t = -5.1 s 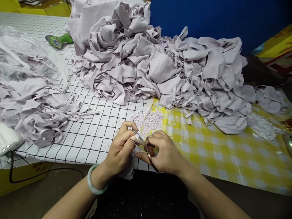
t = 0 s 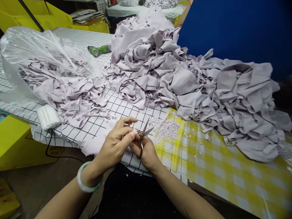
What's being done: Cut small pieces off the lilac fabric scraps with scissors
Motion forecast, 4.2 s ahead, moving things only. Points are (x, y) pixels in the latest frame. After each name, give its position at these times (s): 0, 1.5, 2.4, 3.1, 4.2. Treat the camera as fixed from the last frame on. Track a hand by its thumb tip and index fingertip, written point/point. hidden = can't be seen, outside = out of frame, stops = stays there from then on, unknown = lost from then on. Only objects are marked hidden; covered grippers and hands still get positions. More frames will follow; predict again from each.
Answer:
metal scissors with copper handles: (142, 136) (170, 145) (157, 134) (145, 122) (134, 122)
lilac fabric piece with strap: (99, 144) (137, 140) (130, 146) (119, 143) (122, 137)
left hand: (135, 133)/(139, 140) (165, 135)/(165, 144) (121, 138)/(119, 142) (110, 132)/(114, 133) (119, 139)/(132, 151)
right hand: (127, 143)/(134, 139) (162, 147)/(176, 156) (140, 140)/(144, 130) (126, 131)/(124, 121) (124, 128)/(126, 126)

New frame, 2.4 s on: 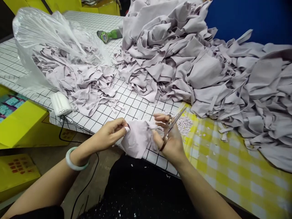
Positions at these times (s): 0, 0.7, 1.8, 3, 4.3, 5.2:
metal scissors with copper handles: (169, 128) (158, 114) (144, 114) (172, 138) (175, 138) (237, 87)
lilac fabric piece with strap: (138, 137) (128, 133) (131, 127) (138, 126) (140, 134) (270, 84)
left hand: (129, 129)/(127, 133) (119, 122)/(123, 123) (128, 129)/(141, 143) (166, 129)/(166, 138) (133, 140)/(132, 137) (252, 93)/(245, 83)
right hand: (149, 133)/(154, 123) (136, 122)/(134, 111) (133, 119)/(135, 117) (161, 145)/(177, 149) (163, 148)/(169, 141) (232, 100)/(232, 99)

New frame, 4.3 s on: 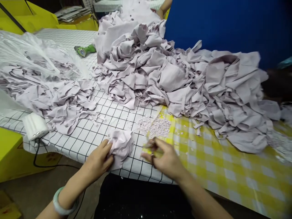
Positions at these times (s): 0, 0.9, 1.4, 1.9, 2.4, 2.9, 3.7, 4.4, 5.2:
metal scissors with copper handles: (151, 145) (192, 92) (147, 122) (132, 127) (128, 134) (125, 137) (109, 118) (116, 131) (149, 147)
lilac fabric piece with strap: (121, 146) (212, 87) hidden hidden hidden hidden hidden hidden hidden
lilac fabric piece with scalloped edge: hidden hidden (75, 105) (84, 113) (81, 113) (83, 116) (62, 115) (73, 124) (107, 128)
left hand: (114, 154)/(113, 151) (201, 97)/(197, 88) (98, 113)/(96, 108) (95, 125)/(94, 123) (70, 119)/(73, 120) (110, 144)/(111, 147) (94, 129)/(100, 130) (100, 134)/(110, 142) (137, 136)/(140, 150)
right hand: (141, 158)/(147, 149) (191, 103)/(191, 102) (138, 126)/(146, 123) (124, 132)/(131, 128) (118, 140)/(126, 135) (113, 150)/(121, 143) (99, 123)/(108, 116) (103, 141)/(114, 135) (140, 155)/(153, 155)

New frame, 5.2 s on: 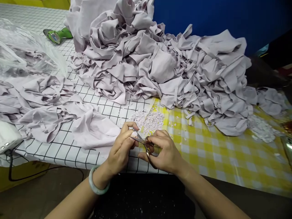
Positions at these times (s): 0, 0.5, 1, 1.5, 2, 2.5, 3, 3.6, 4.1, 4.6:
metal scissors with copper handles: (146, 144) (148, 143) (163, 141) (143, 148) (164, 131) (177, 159) (159, 152) (130, 135) (134, 134) (145, 141)
lilac fabric piece with scalloped edge: (95, 131) (101, 130) (112, 132) (111, 143) (114, 143) (114, 172) (124, 159) (118, 166) (121, 166) (132, 164)
left hand: (132, 135)/(136, 149) (138, 136)/(141, 149) (156, 134)/(156, 147) (75, 125)/(82, 121) (87, 138)/(91, 125) (88, 124)/(88, 128) (84, 142)/(94, 138) (104, 139)/(103, 146) (113, 155)/(123, 161) (125, 133)/(132, 144)
right hand: (137, 153)/(150, 152) (139, 150)/(155, 153) (155, 144)/(165, 152) (133, 151)/(137, 143) (130, 142)/(143, 136) (154, 180)/(163, 168) (144, 157)/(152, 152) (120, 141)/(126, 135) (117, 143)/(130, 136) (131, 151)/(139, 141)

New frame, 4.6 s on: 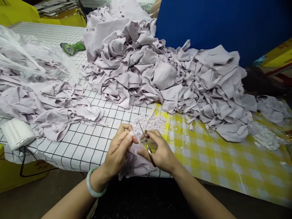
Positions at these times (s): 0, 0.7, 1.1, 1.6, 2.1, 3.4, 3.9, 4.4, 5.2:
metal scissors with copper handles: (147, 142) (159, 146) (162, 147) (185, 153) (220, 136) (121, 131) (111, 133) (93, 137) (115, 155)
lilac fabric piece with scalloped edge: (136, 161) (143, 156) (144, 153) (149, 161) (173, 158) (203, 71) stops
lilac fabric piece with strap: (89, 113) (89, 113) (89, 113) (89, 113) (89, 113) (94, 130) (94, 132) (81, 135) (88, 151)
left hand: (129, 132)/(136, 143) (150, 137)/(153, 149) (158, 138)/(160, 150) (148, 144)/(149, 151) (167, 141)/(177, 128) (91, 132)/(92, 131) (90, 132)/(88, 133) (62, 145)/(63, 148) (71, 184)/(78, 192)
right hand: (134, 150)/(141, 142) (148, 155)/(163, 156) (152, 153)/(167, 157) (165, 160)/(173, 149) (186, 136)/(190, 133) (110, 137)/(117, 131) (99, 137)/(106, 130) (88, 144)/(93, 136) (106, 160)/(106, 159)

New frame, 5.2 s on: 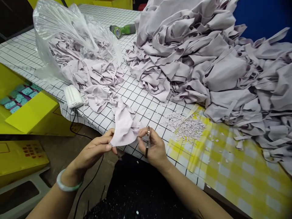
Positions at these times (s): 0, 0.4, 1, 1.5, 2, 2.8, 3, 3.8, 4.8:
metal scissors with copper handles: (148, 139) (140, 148) (171, 140) (179, 143) (184, 144) (200, 147) (176, 134) (171, 135) (188, 141)
lilac fabric piece with strap: (124, 126) (120, 127) (136, 115) (150, 118) (157, 118) (153, 131) (151, 136) (153, 127) (167, 125)
left hand: (113, 146)/(115, 155) (109, 135)/(108, 150) (156, 123)/(160, 136) (177, 131)/(175, 143) (184, 134)/(184, 144) (136, 121)/(138, 123) (138, 118)/(138, 119) (161, 117)/(164, 129) (188, 129)/(188, 140)
right hand: (138, 139)/(140, 138) (128, 147)/(131, 137) (155, 141)/(159, 139) (167, 149)/(183, 156) (174, 145)/(187, 156) (182, 143)/(189, 141) (163, 133)/(169, 129) (155, 136)/(161, 133) (176, 140)/(192, 153)

